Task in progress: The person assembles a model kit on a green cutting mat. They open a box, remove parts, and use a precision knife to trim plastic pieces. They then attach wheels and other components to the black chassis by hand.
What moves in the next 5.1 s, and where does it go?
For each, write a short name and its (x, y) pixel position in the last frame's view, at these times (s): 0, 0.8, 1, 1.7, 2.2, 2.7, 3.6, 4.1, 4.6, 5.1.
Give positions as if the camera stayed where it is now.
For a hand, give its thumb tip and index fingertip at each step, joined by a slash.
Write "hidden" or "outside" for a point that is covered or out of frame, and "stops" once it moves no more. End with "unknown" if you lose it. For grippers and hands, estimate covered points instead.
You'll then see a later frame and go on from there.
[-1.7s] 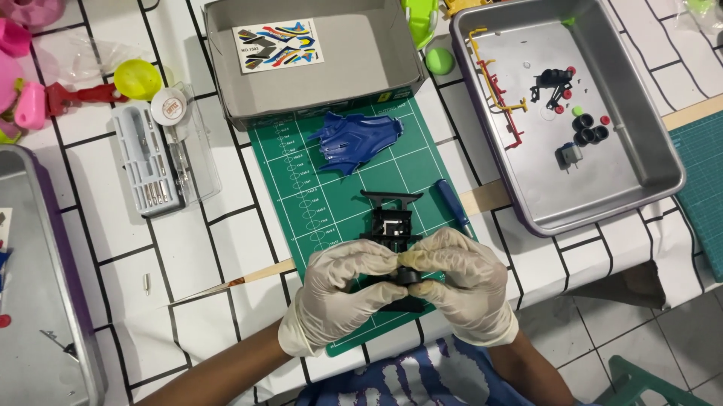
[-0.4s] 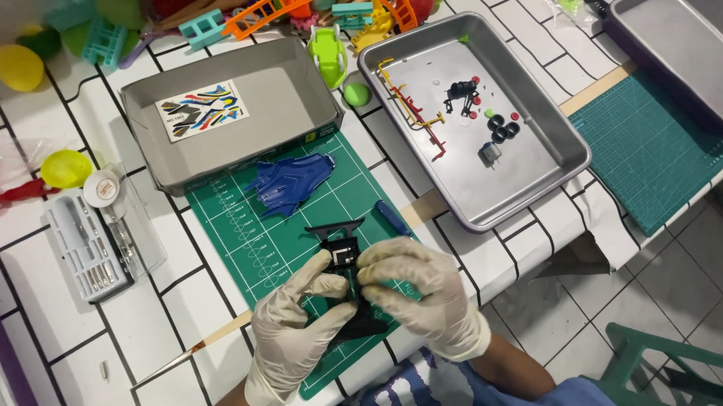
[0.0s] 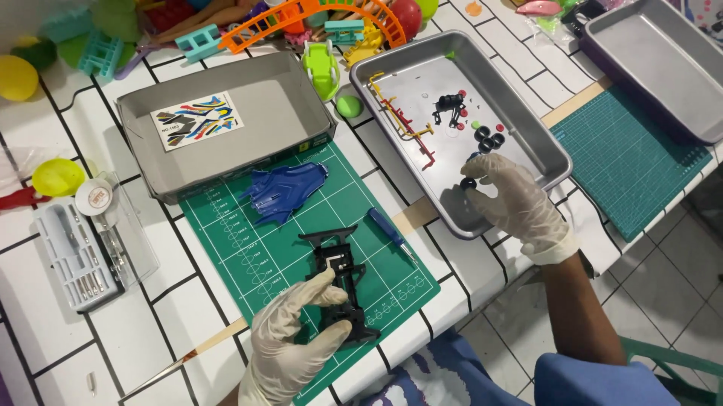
black toy wheel: (496, 140) hidden hidden hidden hidden hidden (335, 304) (336, 311) (331, 308) (389, 253)
left hand: (349, 319)/(327, 269) (336, 316)/(327, 274) (337, 318)/(329, 277) (337, 316)/(331, 276) (337, 314)/(331, 275) (336, 313)/(331, 274) (340, 312)/(322, 287) (339, 318)/(333, 303) (334, 315)/(324, 308) (330, 306)/(277, 257)
right hand: (470, 189)/(462, 168) (478, 104)/(468, 90) (468, 104)/(452, 89) (457, 80)/(446, 65) (448, 83)/(438, 68) (448, 84)/(437, 65) (345, 307)/(338, 283) (348, 310)/(337, 289) (340, 303)/(334, 295) (383, 268)/(384, 236)

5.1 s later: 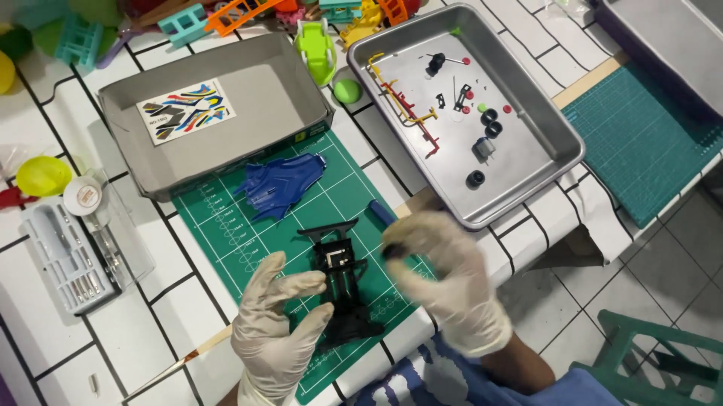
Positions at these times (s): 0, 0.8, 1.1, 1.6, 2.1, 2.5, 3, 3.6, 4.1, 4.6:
black toy wheel: (394, 250) (534, 169) stops
black toy wheel: (494, 130) hidden hidden hidden hidden hidden (331, 282) (341, 291) (344, 292) (351, 299)
left hand: (333, 304)/(276, 255) (326, 312)/(303, 270) (327, 314)/(310, 276) (327, 315)/(314, 275) (326, 310)/(316, 271) (324, 308)/(315, 272) (329, 312)/(312, 287) (325, 302)/(307, 280) (333, 301)/(327, 299) (341, 309)/(322, 282)
right hand: (388, 265)/(389, 232) (514, 124)/(505, 112) (458, 53)/(446, 43) (432, 64)/(427, 48) (443, 67)/(434, 55) (444, 69)/(443, 54) (318, 299)/(322, 284) (336, 297)/(334, 281) (344, 293)/(334, 276) (349, 309)/(341, 280)

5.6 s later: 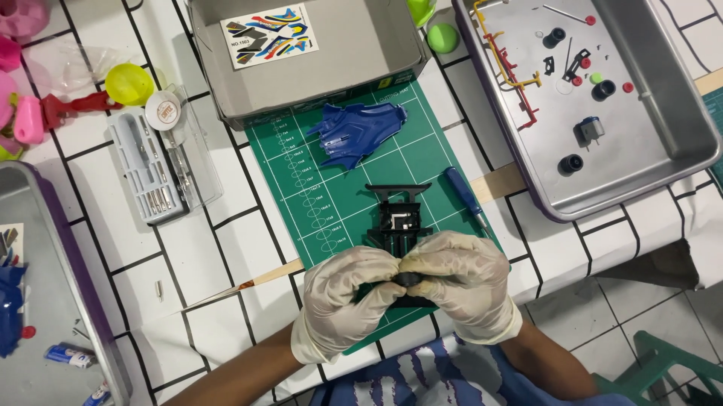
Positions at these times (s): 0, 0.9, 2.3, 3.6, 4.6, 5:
black toy wheel: (407, 279) (587, 135) (546, 86) stops
black toy wheel: (603, 90) (603, 90) hidden (402, 249) (401, 267) (409, 268)
small black wheel hub: (554, 37) (554, 37) (580, 19) (382, 246) hidden hidden
left hand: (401, 285)/(395, 270) (391, 273)/(363, 218) (377, 263)/(371, 217) (382, 257)/(378, 223) (405, 281)/(372, 271) (406, 282)/(397, 256)
right hand: (410, 284)/(406, 264) (585, 140)/(593, 92) (571, 29)/(559, 8) (405, 267)/(408, 244) (400, 286)/(402, 251) (415, 283)/(413, 247)

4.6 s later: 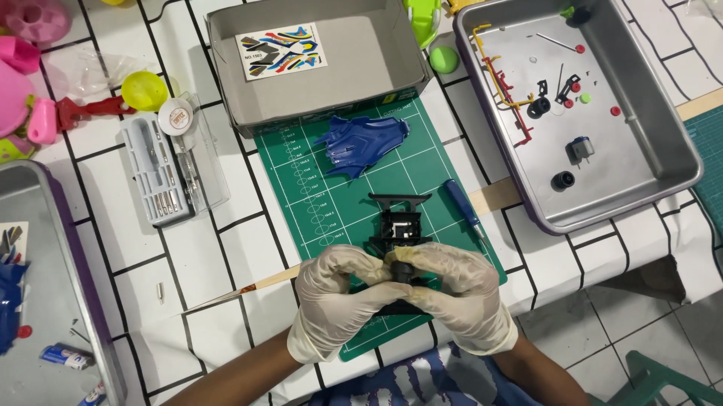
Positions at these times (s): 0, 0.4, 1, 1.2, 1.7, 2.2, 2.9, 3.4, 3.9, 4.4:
black toy wheel: (402, 272) (410, 273) (408, 278) (406, 277) (408, 264) (615, 138) (604, 129) stops
small silver motor with blue cap: (580, 149) (580, 149) (580, 149) (580, 149) (580, 149) (580, 149) (580, 149) (580, 149) (580, 149) (612, 140)
left hand: (406, 286)/(375, 275) (408, 286)/(399, 260) (406, 288)/(401, 272) (407, 286)/(400, 273) (400, 277)/(374, 218) (376, 225)/(369, 187) (401, 257)/(385, 190) (407, 273)/(389, 194) (405, 259)/(387, 187) (421, 308)/(386, 178)
right hand: (401, 291)/(404, 256) (416, 287)/(415, 252) (413, 290)/(411, 258) (412, 284)/(410, 259) (422, 267)/(427, 252) (617, 146)/(612, 130) (599, 162)/(591, 142) (585, 175)/(565, 161) (595, 171)/(583, 155) (599, 148)/(594, 136)

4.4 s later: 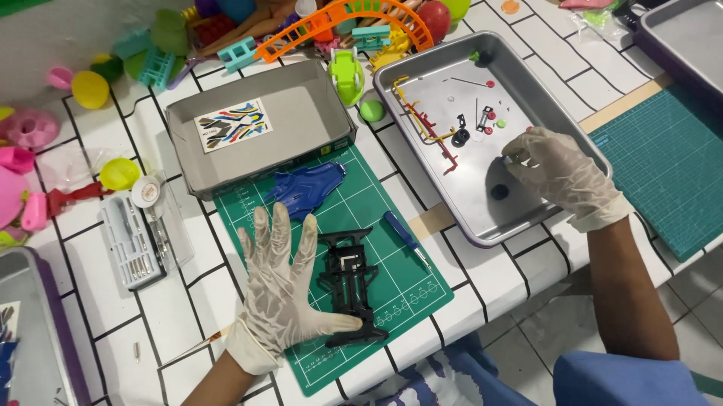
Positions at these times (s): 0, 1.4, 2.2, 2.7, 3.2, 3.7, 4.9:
small silver motor with blue cap: (520, 157) (531, 131) (538, 133) (542, 135) (430, 201) (321, 236) (325, 230)
left hand: (364, 329)/(307, 218) (303, 271)/(248, 201) (300, 264)/(256, 195) (305, 264)/(260, 194) (355, 277)/(338, 257) (304, 263)/(312, 249) (324, 249)/(322, 245)
right hand: (510, 165)/(506, 155) (523, 142)/(520, 113) (546, 127)/(546, 127) (538, 147)/(539, 127) (439, 223)/(419, 168) (324, 244)/(313, 223) (334, 231)/(328, 218)

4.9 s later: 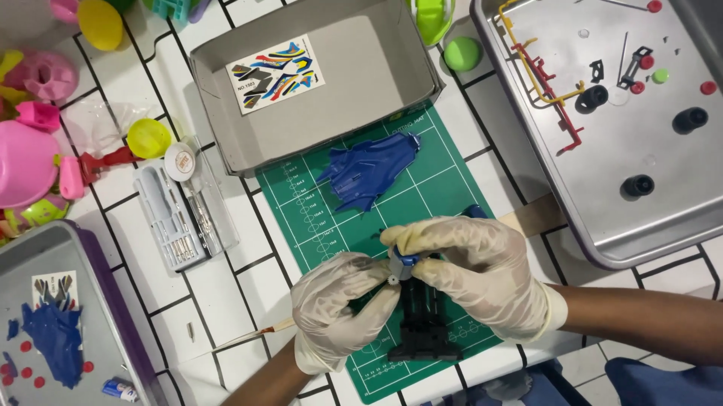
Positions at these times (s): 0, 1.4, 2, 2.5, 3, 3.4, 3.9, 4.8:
small silver motor with blue cap: (403, 263) (396, 274) (401, 281) (400, 289) (396, 292) (401, 285) (405, 284) (406, 281)
tiny white pinion gear: (393, 280) (404, 324) (410, 329) (419, 356) (428, 374) (429, 370) (434, 373) (415, 325)
left hand: (397, 279)/(394, 273) (408, 330)/(379, 307) (417, 326)/(365, 330) (410, 362)/(420, 329) (520, 289)/(556, 283) (391, 359)/(404, 326) (394, 355)/(409, 328) (423, 308)/(400, 315)
right hand: (418, 271)/(408, 248) (407, 279)/(399, 254) (414, 288)/(411, 259) (411, 303)/(399, 263) (405, 300)/(395, 266) (411, 293)/(403, 262) (409, 284)/(402, 257) (418, 285)/(415, 257)

